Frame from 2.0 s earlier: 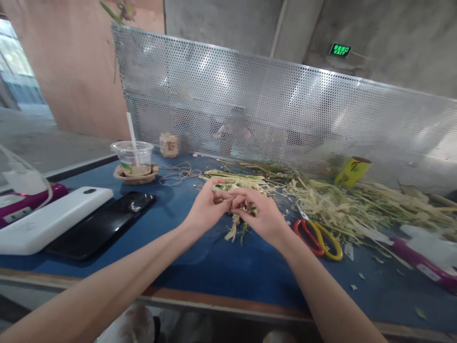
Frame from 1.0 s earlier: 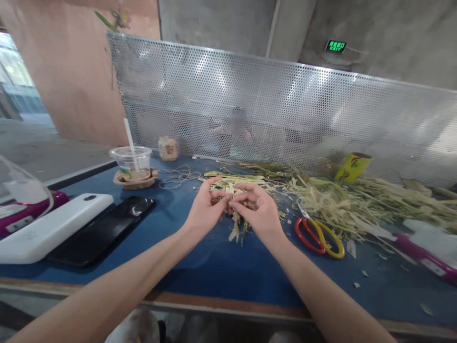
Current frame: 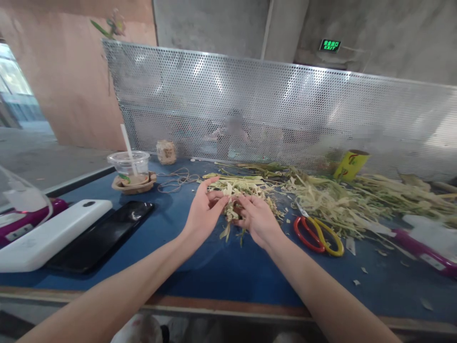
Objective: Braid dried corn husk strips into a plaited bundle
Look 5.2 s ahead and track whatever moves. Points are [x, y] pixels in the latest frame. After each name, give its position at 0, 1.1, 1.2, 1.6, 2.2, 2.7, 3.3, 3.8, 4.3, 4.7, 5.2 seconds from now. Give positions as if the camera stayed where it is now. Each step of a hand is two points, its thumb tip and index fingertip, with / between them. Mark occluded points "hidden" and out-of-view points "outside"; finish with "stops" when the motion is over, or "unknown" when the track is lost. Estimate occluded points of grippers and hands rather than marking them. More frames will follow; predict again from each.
braided corn husk bundle: [231, 212] [235, 206] [234, 207] [235, 211] [235, 210] [224, 201] [222, 217] [217, 223] [220, 223] [226, 217] [225, 219]
left hand: [230, 196]/[220, 179] [229, 209]/[197, 161] [227, 209]/[198, 161] [229, 217]/[211, 170] [228, 218]/[231, 187] [229, 212]/[221, 183] [223, 214]/[226, 183] [218, 220]/[223, 184] unknown
right hand: [238, 193]/[245, 203] [240, 196]/[244, 204] [238, 195]/[245, 204] [242, 188]/[249, 199] [244, 189]/[249, 200] [232, 196]/[228, 190] [225, 213]/[223, 217] [223, 222]/[220, 227] [223, 218]/[223, 219] [225, 213]/[223, 214] [224, 214]/[219, 213]

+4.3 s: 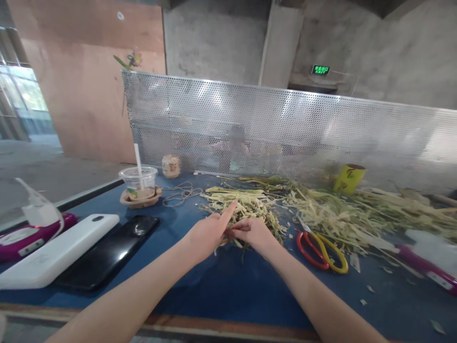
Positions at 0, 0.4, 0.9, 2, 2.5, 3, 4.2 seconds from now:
braided corn husk bundle: [225, 237] [231, 231] [230, 234] [234, 229] [237, 233] [239, 222] [238, 223]
right hand: [228, 232]/[228, 233] [230, 227]/[227, 229] [229, 228]/[224, 228] [235, 222]/[233, 222] [237, 227]/[236, 224] [245, 216]/[236, 217] [241, 219]/[236, 223]

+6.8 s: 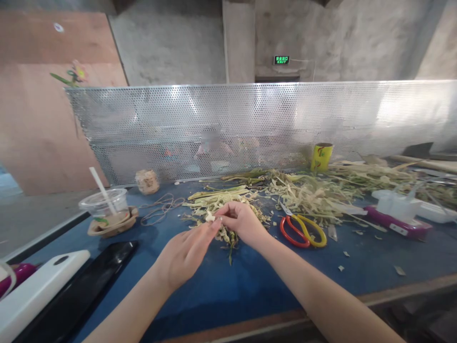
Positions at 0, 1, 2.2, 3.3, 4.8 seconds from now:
braided corn husk bundle: [220, 225] [203, 247] [207, 238] [214, 262] [211, 267]
left hand: [209, 237]/[222, 222] [203, 223]/[192, 196] [205, 231]/[209, 210] [210, 238]/[221, 213] [212, 236]/[185, 187]
right hand: [214, 218]/[218, 218] [210, 228]/[214, 233] [207, 240]/[210, 235] [216, 247]/[212, 236] [210, 249]/[202, 218]

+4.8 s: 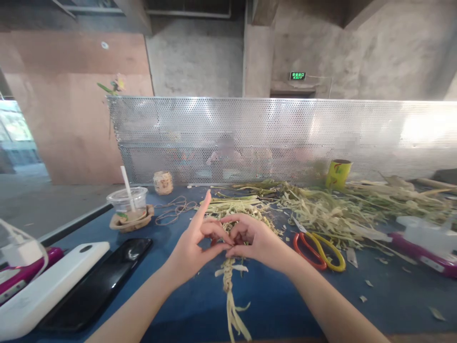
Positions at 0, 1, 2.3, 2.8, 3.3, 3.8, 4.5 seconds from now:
braided corn husk bundle: [228, 273] [230, 256] [227, 255] [227, 254] [230, 260] [232, 258] [232, 256]
right hand: [227, 256]/[220, 223] [235, 236]/[228, 226] [232, 234]/[230, 218] [236, 237]/[228, 236] [236, 239]/[229, 238] [238, 238]/[229, 237] [239, 234]/[234, 238]

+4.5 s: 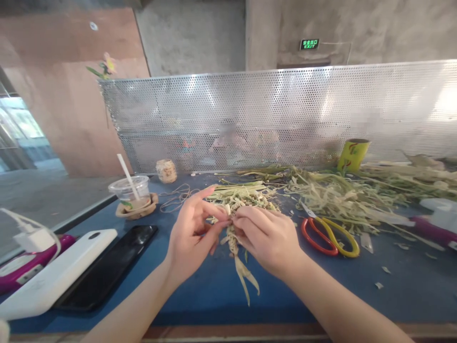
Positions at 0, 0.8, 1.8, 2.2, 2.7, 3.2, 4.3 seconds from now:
braided corn husk bundle: [233, 244] [235, 237] [233, 234] [236, 231] [245, 221] [234, 232] [233, 229]
left hand: [225, 222]/[212, 188] [226, 216]/[216, 195] [223, 215]/[215, 198] [223, 223]/[226, 217] [223, 210]/[210, 194] [233, 216]/[221, 202] [231, 217]/[222, 197]

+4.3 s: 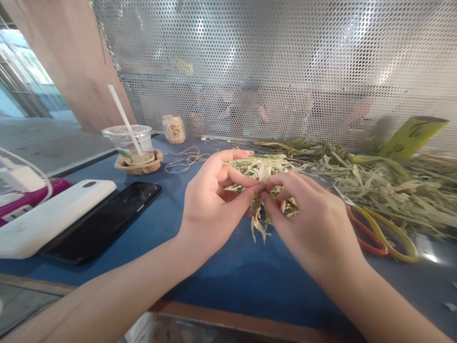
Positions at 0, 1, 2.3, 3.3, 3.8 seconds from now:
braided corn husk bundle: [258, 202] [288, 244] [283, 243] [278, 221] [277, 202]
left hand: [259, 186]/[248, 155] [265, 222]/[304, 167] [268, 223]/[306, 192] [262, 208]/[272, 157] [258, 196]/[233, 138]
right hand: [271, 194]/[266, 193] [298, 216]/[294, 229] [285, 221]/[287, 236] [282, 197]/[290, 223] [275, 211]/[274, 207]

